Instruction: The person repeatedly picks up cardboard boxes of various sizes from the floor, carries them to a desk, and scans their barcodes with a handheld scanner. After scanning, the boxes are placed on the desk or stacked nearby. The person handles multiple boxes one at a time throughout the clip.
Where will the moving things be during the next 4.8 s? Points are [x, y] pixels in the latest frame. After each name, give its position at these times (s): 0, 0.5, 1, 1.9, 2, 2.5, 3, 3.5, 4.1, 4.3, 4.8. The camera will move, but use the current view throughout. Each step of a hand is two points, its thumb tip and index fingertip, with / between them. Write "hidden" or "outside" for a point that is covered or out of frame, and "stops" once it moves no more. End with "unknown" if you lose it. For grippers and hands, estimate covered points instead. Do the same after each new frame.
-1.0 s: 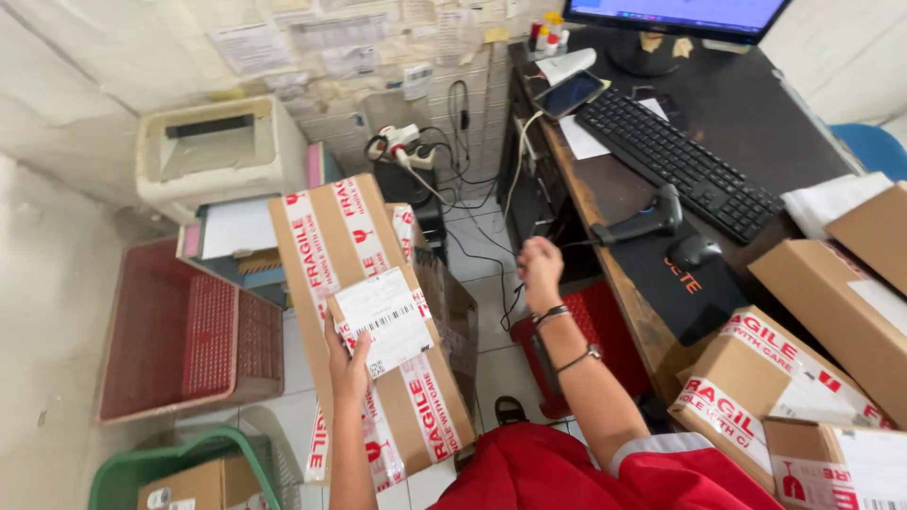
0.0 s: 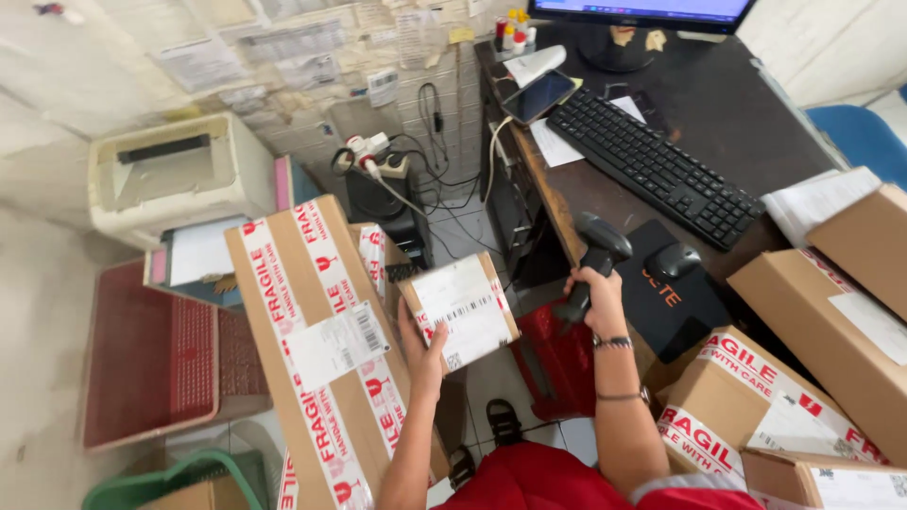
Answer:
small cardboard box with white label: [459, 312] [402, 279] [393, 279] [328, 296] [307, 308] [272, 362] [309, 337] [320, 343] [300, 353] stops
black handheld barcode scanner: [595, 258] [529, 339] [527, 361] [483, 363] [460, 360] [432, 334] [447, 305] [503, 265] [573, 265] [601, 258] [604, 246]
left hand: [444, 325]/[403, 299] [402, 319]/[331, 308] [387, 330]/[314, 315] [316, 357]/[242, 356] [293, 373]/[222, 374] [244, 434]/[195, 442] [274, 393]/[245, 390] [307, 371]/[259, 374] [559, 323]/[538, 273] [595, 310]/[582, 268] [601, 286]/[583, 254]
right hand: [577, 273]/[583, 256] [525, 370]/[518, 352] [527, 393]/[530, 385] [501, 394]/[488, 365] [488, 380]/[468, 350] [466, 341]/[445, 318] [474, 331]/[457, 297] [505, 288]/[503, 282] [580, 269]/[574, 258] [605, 277]/[603, 266] [659, 251]/[688, 246]

